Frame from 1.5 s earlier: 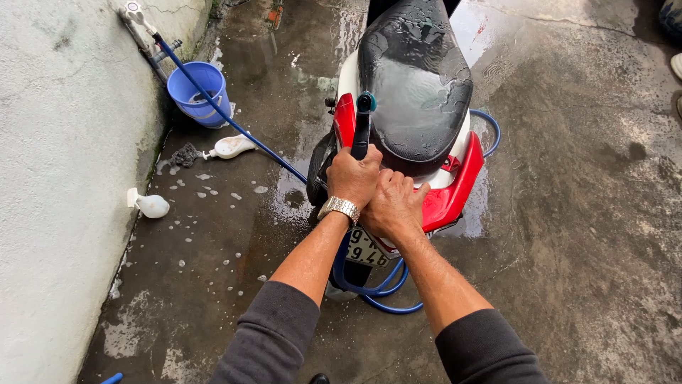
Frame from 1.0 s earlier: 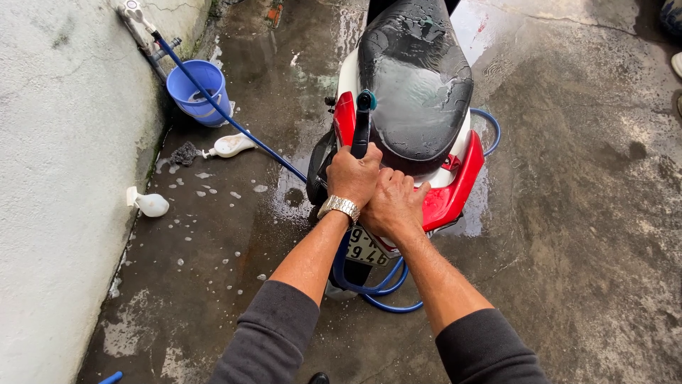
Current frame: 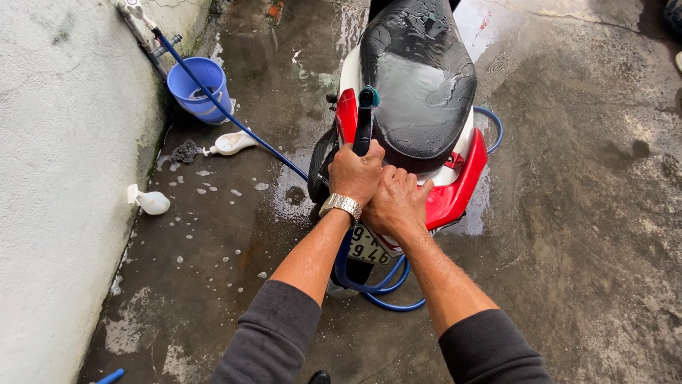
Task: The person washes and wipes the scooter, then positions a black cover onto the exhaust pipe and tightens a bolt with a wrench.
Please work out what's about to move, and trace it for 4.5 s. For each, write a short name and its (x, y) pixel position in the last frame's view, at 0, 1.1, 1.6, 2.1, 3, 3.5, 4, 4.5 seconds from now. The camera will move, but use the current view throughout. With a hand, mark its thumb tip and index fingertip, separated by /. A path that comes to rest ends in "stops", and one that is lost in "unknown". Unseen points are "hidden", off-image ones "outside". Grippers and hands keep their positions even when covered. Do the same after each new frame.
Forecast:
teal and black spray nozzle: (365, 112) outside outside outside outside outside (389, 8) (391, 7)
blue hose: (345, 277) (325, 122) (338, 107) (349, 103) (358, 100) stops
left hand: (376, 144)/(366, 156) outside/(361, 26) (371, 13)/(368, 36) (388, 10)/(382, 32) (402, 21)/(394, 38) (398, 26)/(393, 41) stops
right hand: (375, 195)/(386, 182) (354, 82)/(385, 71) (363, 64)/(390, 43) (381, 56)/(394, 45) (381, 48)/(394, 38) (382, 45)/(394, 31) (374, 58)/(395, 34) (371, 54)/(391, 35)

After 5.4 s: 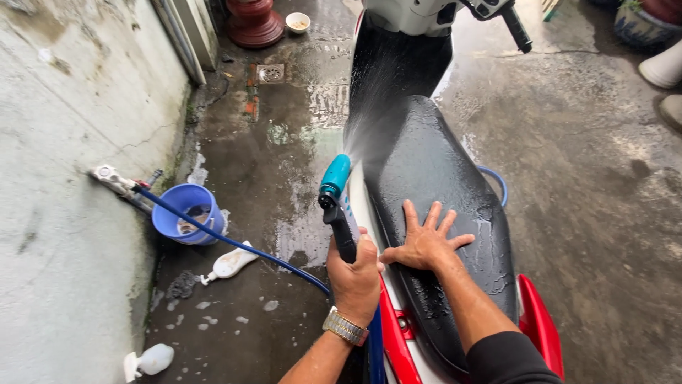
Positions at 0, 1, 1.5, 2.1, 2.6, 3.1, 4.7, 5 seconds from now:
teal and black spray nozzle: (335, 194) (409, 282) (425, 350) outside outside outside hidden hidden
blue hose: (375, 347) outside outside outside outside outside hidden outside
left hand: (365, 237)/(365, 231) outside outside outside outside outside unknown
right hand: (379, 259)/(407, 203) (418, 325)/(435, 270) outside outside outside outside unknown

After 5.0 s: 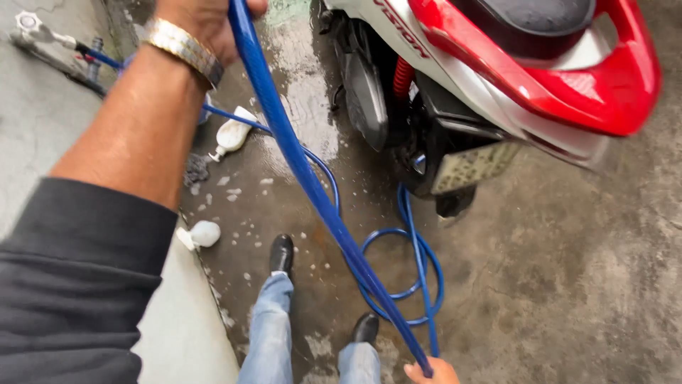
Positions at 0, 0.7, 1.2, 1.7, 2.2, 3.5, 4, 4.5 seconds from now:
teal and black spray nozzle: hidden (96, 0) (144, 70) (156, 87) stops
blue hose: (325, 208) (265, 155) (247, 164) (258, 131) (262, 171) (219, 164) (239, 159) (262, 112)
left hand: outside outside (140, 66)/(120, 55) (223, 100)/(220, 73) (287, 170)/(293, 164) (226, 130)/(226, 127) (198, 115)/(198, 107) (220, 69)/(222, 71)
right hand: (407, 366)/(422, 378) (351, 225)/(353, 231) (313, 212)/(317, 211) (254, 130)/(267, 131) (358, 177)/(374, 179) (270, 152)/(269, 146) (252, 112)/(259, 110) (284, 108)/(293, 87)

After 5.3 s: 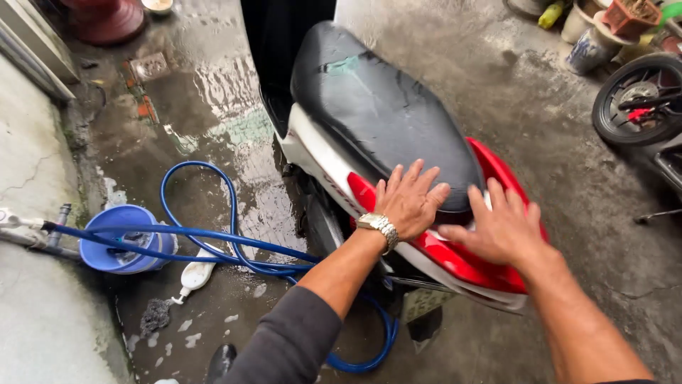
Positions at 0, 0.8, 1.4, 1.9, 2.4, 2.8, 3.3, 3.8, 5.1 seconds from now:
left hand: (448, 188)/(437, 170) (525, 175)/(470, 146) (517, 118)/(460, 118) (501, 104)/(447, 101) (465, 64)/(430, 64) (448, 63)/(414, 74) (422, 46)/(411, 48) (395, 57)/(380, 60) (350, 78)/(337, 76)
right hand: (443, 228)/(473, 188) (540, 233)/(524, 193) (551, 174)/(521, 153) (535, 115)/(498, 98) (491, 48)/(462, 41) (463, 41)/(436, 43) (399, 42)/(376, 40) (368, 57)/(354, 54) (346, 70)/(330, 54)

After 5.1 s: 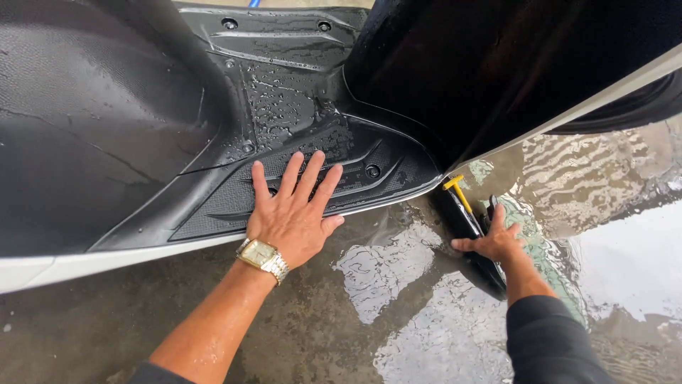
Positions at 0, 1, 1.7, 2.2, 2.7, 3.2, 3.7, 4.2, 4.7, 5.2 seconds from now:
black exhaust cover: (469, 237) (154, 361) outside outside outside outside outside outside outside outside
yellow T-handle socket wrench: (464, 203) hidden outside outside outside outside outside outside outside outside
black rear-view mirror: (492, 211) hidden hidden outside outside outside outside outside stops
left hand: (340, 215)/(336, 167) outside/(109, 337) outside outside outside outside outside outside outside outside
right hand: (448, 245)/(501, 204) (176, 368)/(172, 352) outside outside/(84, 383) outside (65, 375)/(74, 364) outside outside outside outside

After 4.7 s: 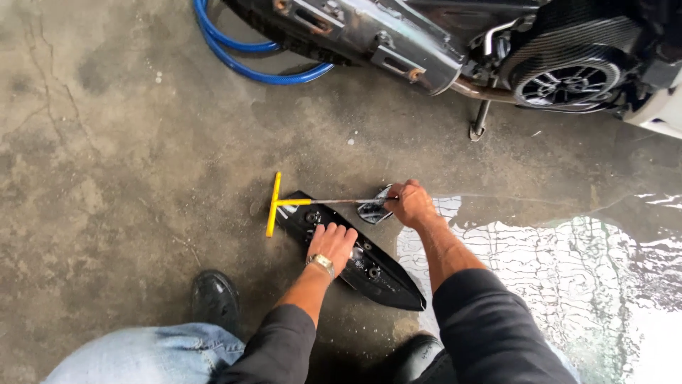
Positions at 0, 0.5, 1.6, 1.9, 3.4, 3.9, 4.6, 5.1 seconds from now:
black exhaust cover: (352, 256) (342, 253) (341, 257) (340, 244) outside outside outside outside
left hand: (347, 251)/(348, 238) (348, 251)/(331, 250) (327, 213)/(280, 237) (321, 208)/(280, 242) outside outside (309, 39)/outside (306, 38)/outside
right hand: (386, 205)/(389, 196) (339, 218)/(339, 209) (327, 222)/(340, 225) (333, 223)/(353, 224) (357, 48)/(418, 1) (354, 87)/outside (365, 89)/outside (366, 91)/outside

